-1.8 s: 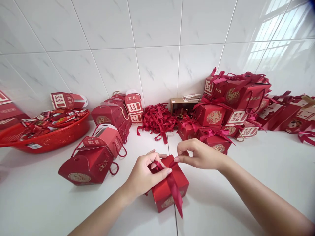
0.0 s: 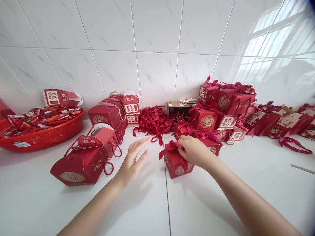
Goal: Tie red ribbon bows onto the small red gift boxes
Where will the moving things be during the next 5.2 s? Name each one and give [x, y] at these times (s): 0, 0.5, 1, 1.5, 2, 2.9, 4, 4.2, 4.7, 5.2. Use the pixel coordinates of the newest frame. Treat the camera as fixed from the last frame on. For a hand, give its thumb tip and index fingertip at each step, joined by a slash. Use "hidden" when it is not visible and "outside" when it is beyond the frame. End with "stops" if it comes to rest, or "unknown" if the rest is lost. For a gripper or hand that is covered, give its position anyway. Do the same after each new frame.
small red gift box with ribbon bow: [178, 161] [192, 150] [201, 149] stops
small red gift box with gold emblem: [80, 166] [80, 166] [86, 163] [107, 191] [152, 167] [155, 165] [154, 166] [155, 168] [155, 164] [161, 164]
red satin ribbon: hidden hidden hidden [160, 140] [195, 109] [169, 145] [164, 150] [170, 158] [174, 133] [173, 152]
left hand: [148, 151]/[151, 139] [147, 150]/[150, 144] [93, 154]/[73, 143] [103, 194]/[94, 171] [147, 173]/[150, 149] [161, 155]/[163, 152] [161, 154]/[158, 156] [159, 151]/[156, 153] [153, 151]/[150, 145] [155, 149]/[155, 148]
right hand: [180, 147]/[180, 151] [195, 141]/[195, 143] [199, 133]/[197, 131] [162, 144]/[161, 147] [193, 108]/[195, 122] [163, 145]/[168, 151] [164, 151]/[168, 155] [164, 145]/[164, 148] [178, 130]/[179, 132] unknown

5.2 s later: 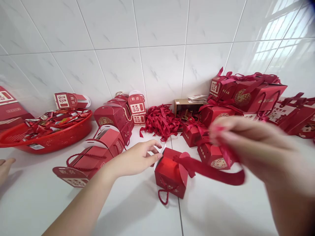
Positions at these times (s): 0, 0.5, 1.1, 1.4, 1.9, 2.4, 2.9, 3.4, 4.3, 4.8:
small red gift box with gold emblem: [172, 174] [180, 177] [178, 179] [178, 179] [178, 179] [178, 179] [178, 179] [176, 176] [179, 206] [179, 206]
red satin ribbon: [186, 160] [185, 178] [171, 162] [174, 160] [174, 161] [175, 163] [176, 163] [174, 159] [172, 169] [175, 172]
left hand: [164, 155]/[163, 152] [170, 156]/[173, 150] [151, 154]/[149, 157] [150, 147]/[149, 147] [156, 159]/[147, 170] [138, 165]/[135, 169] [142, 185]/[142, 177] [153, 181]/[154, 167] [149, 179]/[154, 176] [138, 168]/[137, 166]

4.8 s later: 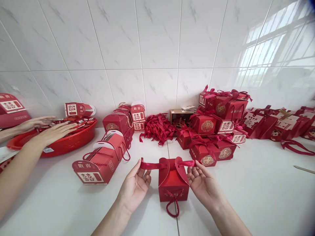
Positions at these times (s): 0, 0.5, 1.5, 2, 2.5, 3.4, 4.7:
red satin ribbon: [170, 165] [165, 166] [170, 159] [169, 162] [170, 160] [171, 124] [171, 151]
left hand: [142, 162]/[141, 161] [125, 166]/[125, 168] [143, 122]/[143, 123] [144, 110]/[144, 112] [155, 109]/[156, 112] [177, 119]/[174, 129] [135, 144]/[136, 139]
right hand: [194, 162]/[197, 164] [204, 162]/[205, 163] [210, 117]/[211, 118] [200, 107]/[197, 108] [202, 102]/[199, 106] [175, 116]/[172, 117] [208, 145]/[203, 145]

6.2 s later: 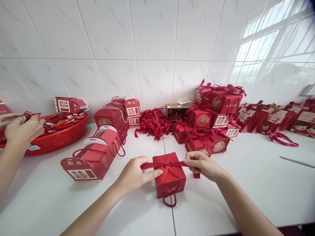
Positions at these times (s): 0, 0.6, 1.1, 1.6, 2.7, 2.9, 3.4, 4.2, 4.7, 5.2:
small red gift box with gold emblem: [169, 176] [171, 177] [171, 179] [169, 180] [168, 182] [169, 183] [167, 183] [168, 182] [163, 187] [163, 191]
red satin ribbon: [167, 165] [182, 160] [173, 160] [165, 163] [167, 160] [166, 159] [165, 162] [165, 163] [168, 167] [164, 176]
left hand: [162, 170]/[151, 171] [172, 170]/[169, 163] [165, 155]/[165, 154] [158, 162]/[153, 168] [167, 145]/[164, 145] [166, 164]/[162, 163] [161, 165]/[161, 167] [161, 159]/[160, 153] [162, 166]/[161, 169] [161, 171]/[161, 174]
right hand: [183, 161]/[192, 167] [189, 154]/[191, 162] [175, 161]/[172, 161] [170, 164]/[169, 170] [166, 159]/[169, 174] [166, 159]/[173, 173] [169, 161]/[168, 161] [167, 162]/[166, 173] [173, 161]/[171, 165] [177, 185]/[180, 193]

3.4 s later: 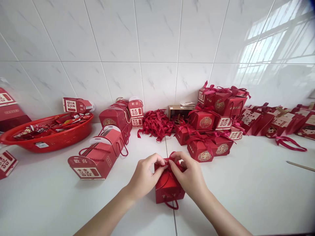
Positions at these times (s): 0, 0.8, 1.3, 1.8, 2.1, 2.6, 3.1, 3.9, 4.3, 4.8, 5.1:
small red gift box with gold emblem: [169, 184] [170, 183] [165, 186] [165, 191] [165, 194] [167, 193] [165, 194] [165, 193] [164, 192] [165, 187] [165, 187]
red satin ribbon: [167, 163] [168, 164] [170, 168] [166, 177] [166, 177] [164, 176] [163, 178] [163, 178] [163, 178] [163, 173] [164, 172]
left hand: [163, 165]/[163, 167] [164, 160]/[163, 154] [164, 167]/[164, 170] [163, 172]/[163, 174] [163, 172]/[163, 175] [160, 172]/[162, 168] [156, 167]/[159, 170] [162, 176]/[156, 177] [162, 177]/[155, 178] [166, 166]/[160, 169] [169, 166]/[163, 169]
right hand: [171, 162]/[170, 161] [169, 163]/[168, 174] [176, 162]/[173, 166] [179, 186]/[182, 194] [167, 179]/[172, 176] [172, 169]/[166, 165] [173, 180]/[157, 188] [170, 180]/[156, 190] [172, 179]/[157, 189] [172, 168]/[173, 167] [172, 161]/[177, 163]

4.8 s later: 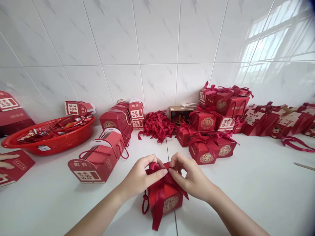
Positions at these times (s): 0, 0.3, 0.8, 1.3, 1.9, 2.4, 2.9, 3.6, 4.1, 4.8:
small red gift box with gold emblem: [165, 192] [166, 191] [166, 194] [167, 193] [166, 187] [173, 179] [186, 122] [183, 121] stops
red satin ribbon: [163, 177] [165, 176] [167, 175] [167, 176] [165, 175] [162, 172] [182, 114] stops
red satin ribbon: hidden hidden hidden hidden hidden hidden hidden [160, 135] [152, 150] [179, 139]
left hand: [166, 169]/[160, 172] [170, 170]/[164, 173] [167, 173]/[163, 174] [169, 176]/[166, 180] [166, 168]/[161, 169] [135, 155]/[142, 145] [129, 152]/[135, 145] [142, 158]/[141, 151] [146, 158]/[149, 155] [147, 157]/[140, 165]
right hand: [173, 172]/[173, 171] [173, 164]/[178, 166] [180, 153]/[178, 167] [174, 165]/[184, 174] [163, 191]/[166, 159] [176, 193]/[156, 153] [188, 127]/[180, 110] [158, 140]/[158, 141] [151, 159]/[154, 162] [188, 114]/[189, 128]

